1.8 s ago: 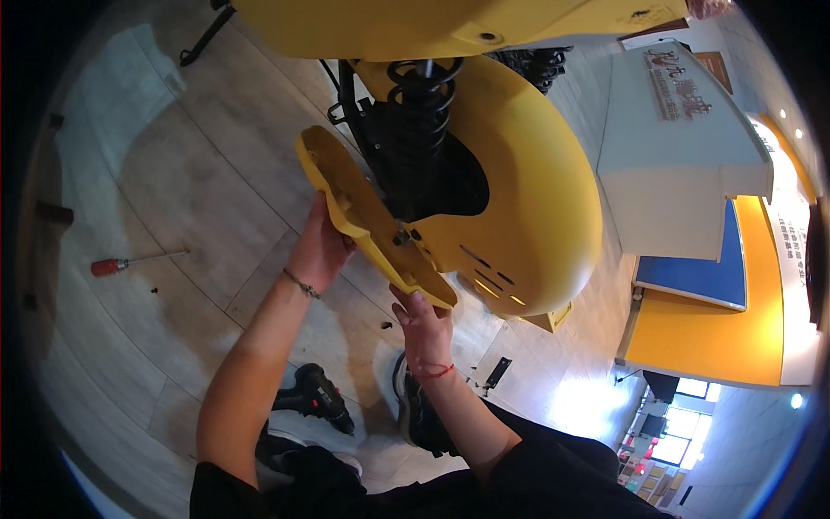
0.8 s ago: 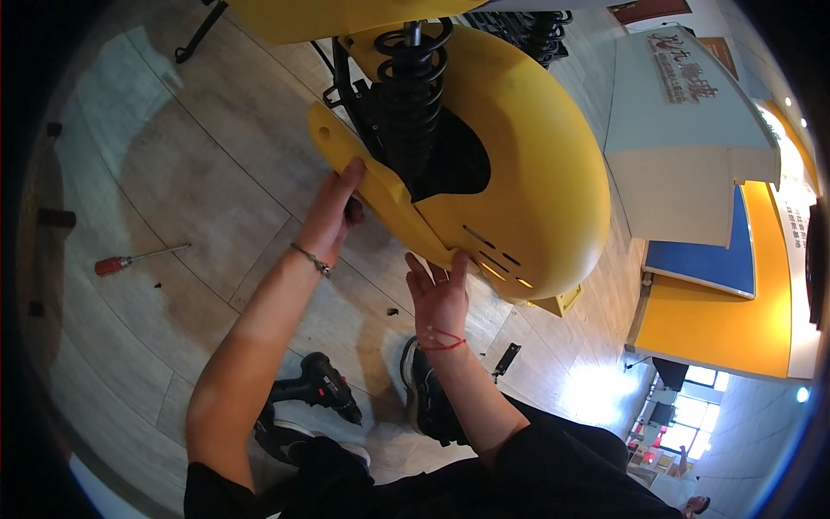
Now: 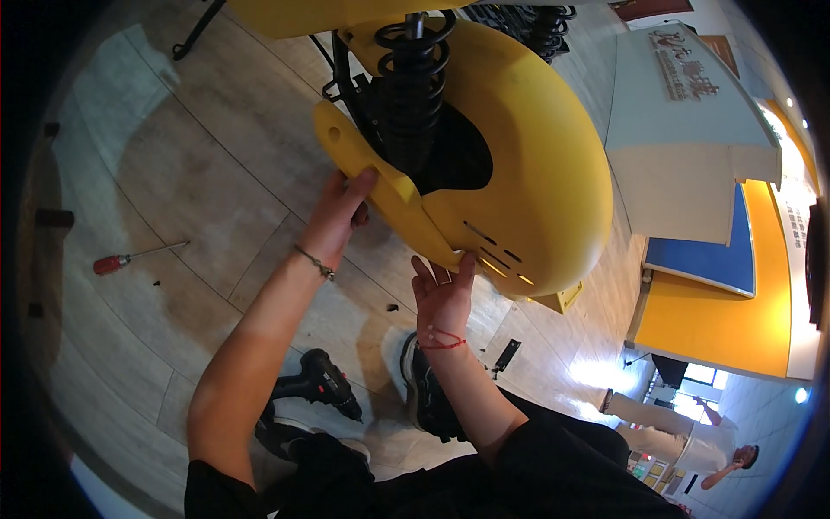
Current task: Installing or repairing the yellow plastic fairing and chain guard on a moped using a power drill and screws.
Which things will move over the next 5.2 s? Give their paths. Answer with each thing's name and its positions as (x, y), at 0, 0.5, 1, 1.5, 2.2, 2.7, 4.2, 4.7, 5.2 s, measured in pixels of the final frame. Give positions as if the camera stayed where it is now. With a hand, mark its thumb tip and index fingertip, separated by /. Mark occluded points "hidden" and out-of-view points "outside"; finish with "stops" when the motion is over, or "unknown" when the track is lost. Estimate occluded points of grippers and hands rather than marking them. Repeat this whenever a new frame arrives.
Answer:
yellow plastic chain guard cover: (389, 192) (386, 187) (401, 189) (400, 193) (367, 192) (340, 249) (398, 188) (399, 184) (371, 209)
left hand: (369, 167)/(371, 169) (364, 164)/(370, 167) (388, 172)/(381, 168) (403, 203)/(382, 165) (349, 245)/(336, 199) (370, 275)/(402, 251) (376, 167)/(355, 136) (385, 166)/(346, 138) (355, 197)/(345, 185)
right hand: (472, 256)/(447, 245) (471, 251)/(443, 240) (473, 252)/(445, 241) (470, 259)/(429, 262) (421, 279)/(376, 298) (457, 272)/(473, 240) (479, 257)/(456, 246) (477, 257)/(451, 247) (454, 265)/(430, 261)

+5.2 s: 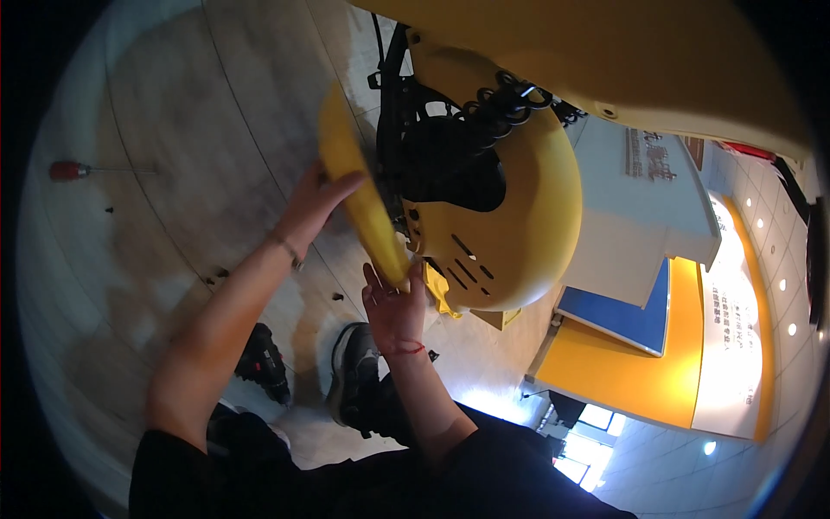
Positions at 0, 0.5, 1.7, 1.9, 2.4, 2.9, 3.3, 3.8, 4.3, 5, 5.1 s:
yellow plastic chain guard cover: (362, 195) (319, 354) (620, 380) (613, 333) (566, 244) (498, 199) (496, 169) (494, 146) (486, 146) stops
left hand: (361, 179)/(342, 164) (307, 376)/(322, 336) (578, 423)/(616, 390) (596, 390)/(623, 370) (540, 328)/(563, 313) (549, 230)/(550, 217) (552, 244)/(545, 235) (551, 253)/(546, 247) (556, 257)/(547, 251) stops
right hand: (422, 267)/(396, 258) (379, 297)/(344, 309) (615, 326)/(626, 283) (612, 338)/(591, 303) (580, 280)/(556, 235) (506, 241)/(489, 193) (503, 210)/(487, 156) (504, 186)/(482, 132) (503, 165)/(471, 126) (504, 154)/(471, 120) (508, 153)/(473, 120)

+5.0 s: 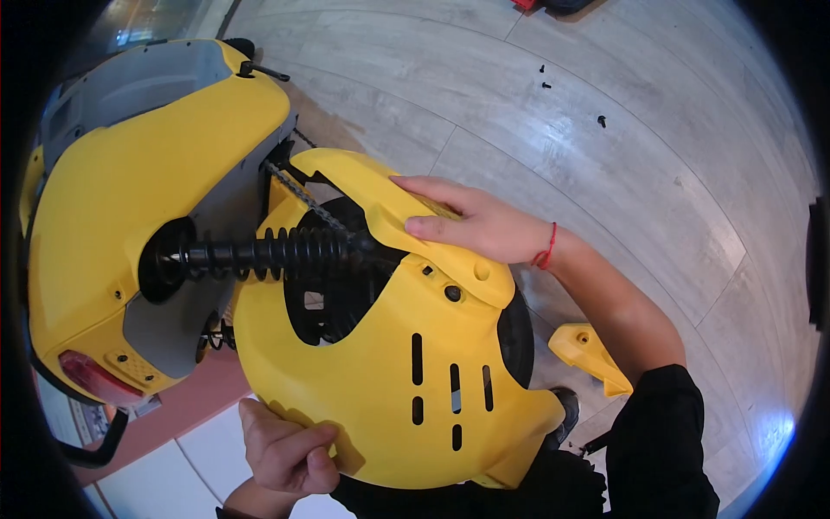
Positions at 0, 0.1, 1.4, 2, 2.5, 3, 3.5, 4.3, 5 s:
yellow plastic chain guard cover: (399, 218) (397, 219) (388, 212) (391, 230) (394, 218) (388, 213) (390, 192) (373, 216) (395, 196)
left hand: (323, 444)/(322, 430) (321, 447)/(320, 432) (315, 445)/(315, 434) (322, 461)/(318, 448) (326, 456)/(321, 444) (335, 456)/(335, 444) (348, 451)/(352, 438) (341, 452)/(346, 442) (336, 460)/(342, 452)
right hand: (411, 230)/(397, 187) (408, 229)/(396, 188) (385, 225)/(393, 187) (416, 293)/(399, 199) (408, 272)/(402, 181) (407, 276)/(397, 183) (401, 221)/(399, 175) (421, 296)/(405, 200) (414, 251)/(414, 183)

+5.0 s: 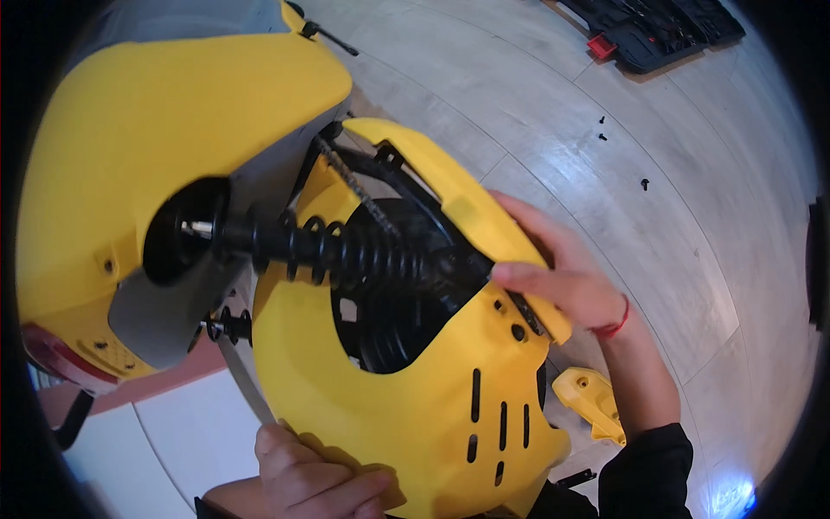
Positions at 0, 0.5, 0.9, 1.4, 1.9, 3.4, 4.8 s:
yellow plastic chain guard cover: (473, 218) (477, 214) (465, 228) (477, 238) (478, 249) (471, 242) (487, 260)
left hand: (359, 488)/(369, 481) (387, 494)/(389, 475) (364, 487)/(358, 465) (349, 480)/(340, 457) (345, 485)/(333, 455) (363, 494)/(350, 462) (328, 494)/(307, 475)
right hand: (490, 282)/(488, 207) (525, 248)/(503, 197) (464, 274)/(468, 198) (471, 269)/(473, 204) (471, 283)/(480, 202) (503, 295)/(499, 223) (522, 371)/(505, 254)

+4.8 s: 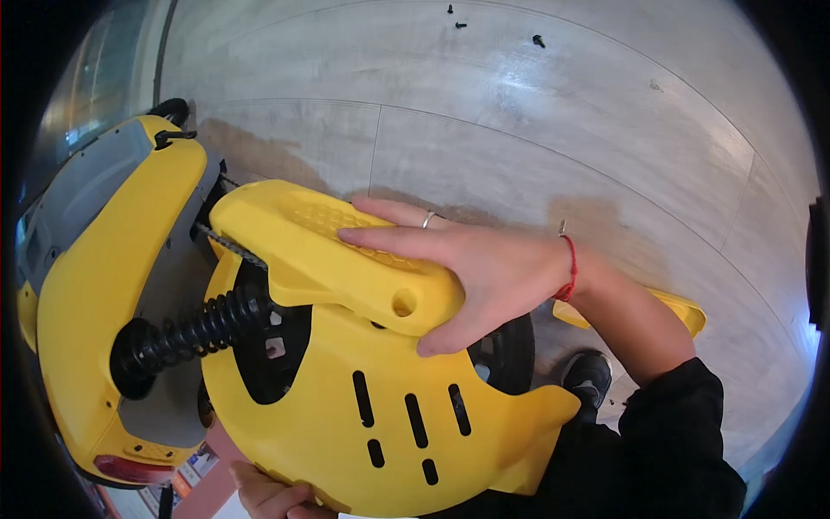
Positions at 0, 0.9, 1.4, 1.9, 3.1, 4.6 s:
yellow plastic chain guard cover: (331, 253) (344, 232) (323, 251) (321, 251) (352, 213) (427, 124)
left hand: (298, 502)/(291, 490) (298, 509)/(302, 497) (304, 505)/(299, 499) (308, 479)/(306, 464) (368, 488)/(355, 479) (340, 511)/(333, 510)
right hand: (433, 347)/(362, 229) (448, 305)/(383, 219) (404, 329)/(350, 219) (410, 324)/(348, 224) (408, 224)/(409, 193) (526, 192)/(463, 174)

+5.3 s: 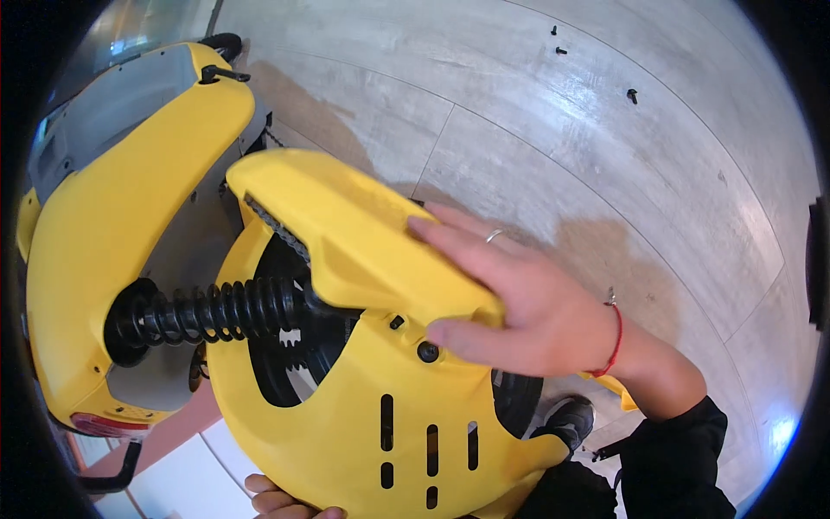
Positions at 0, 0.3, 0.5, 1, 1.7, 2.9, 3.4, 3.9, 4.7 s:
yellow plastic chain guard cover: (363, 247) (365, 258) (370, 260) (357, 263) (349, 257) (347, 270) (379, 258) (370, 261) (520, 196)
left hand: outside/(321, 511) outside/(312, 516) outside/(303, 508) (296, 495)/(284, 479) (282, 469)/(274, 452) (292, 507)/(294, 492) outside outside/(323, 518) (331, 487)/(340, 485)
right hand: (446, 339)/(436, 231) (432, 356)/(425, 248) (426, 361)/(438, 240) (413, 356)/(419, 259) (417, 341)/(421, 249) (406, 323)/(406, 255) (454, 322)/(444, 228) (426, 347)/(418, 242) (554, 258)/(555, 204)

